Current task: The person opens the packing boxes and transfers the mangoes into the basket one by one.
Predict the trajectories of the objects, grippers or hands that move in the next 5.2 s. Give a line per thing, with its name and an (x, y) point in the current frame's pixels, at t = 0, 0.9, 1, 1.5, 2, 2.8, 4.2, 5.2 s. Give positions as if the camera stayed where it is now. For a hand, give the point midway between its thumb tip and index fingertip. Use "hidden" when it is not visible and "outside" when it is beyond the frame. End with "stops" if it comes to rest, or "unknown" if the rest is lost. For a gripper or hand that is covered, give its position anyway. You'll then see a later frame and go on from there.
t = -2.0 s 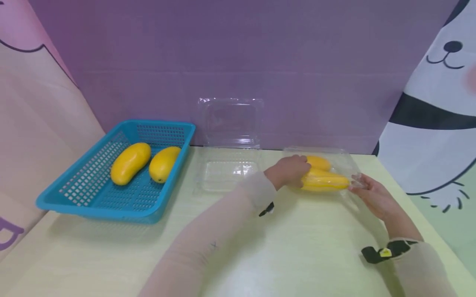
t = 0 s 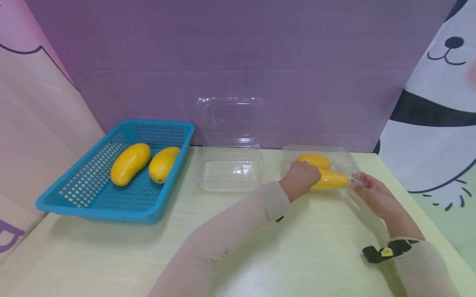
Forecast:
left hand: (309, 182) (310, 180) (310, 180) (310, 180) (308, 182) (319, 184) (342, 184) (333, 183)

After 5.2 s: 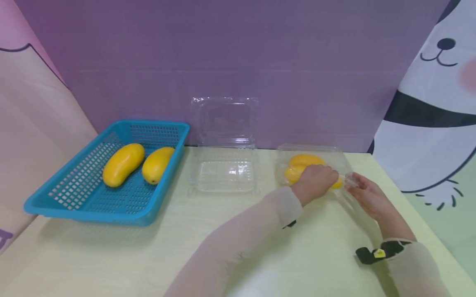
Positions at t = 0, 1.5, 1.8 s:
left hand: (329, 183) (311, 137) unknown

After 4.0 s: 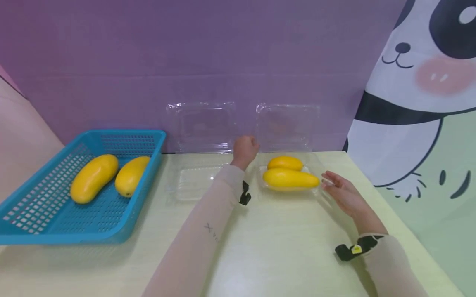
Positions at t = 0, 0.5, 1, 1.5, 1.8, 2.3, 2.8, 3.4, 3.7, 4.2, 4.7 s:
long yellow mango: (291, 179) (291, 179) (291, 179) (292, 180) (292, 179) (294, 178) (295, 177) (297, 168) (289, 162) (256, 162) (234, 162)
left hand: (257, 147) (269, 147) (290, 175) (289, 177) (290, 177) (293, 177) (293, 176) (293, 167) (285, 163) (253, 163) (229, 164)

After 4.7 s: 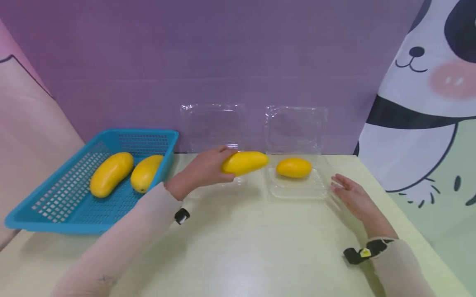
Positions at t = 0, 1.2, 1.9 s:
long yellow mango: (242, 163) (201, 157) hidden
left hand: (238, 164) (195, 160) unknown

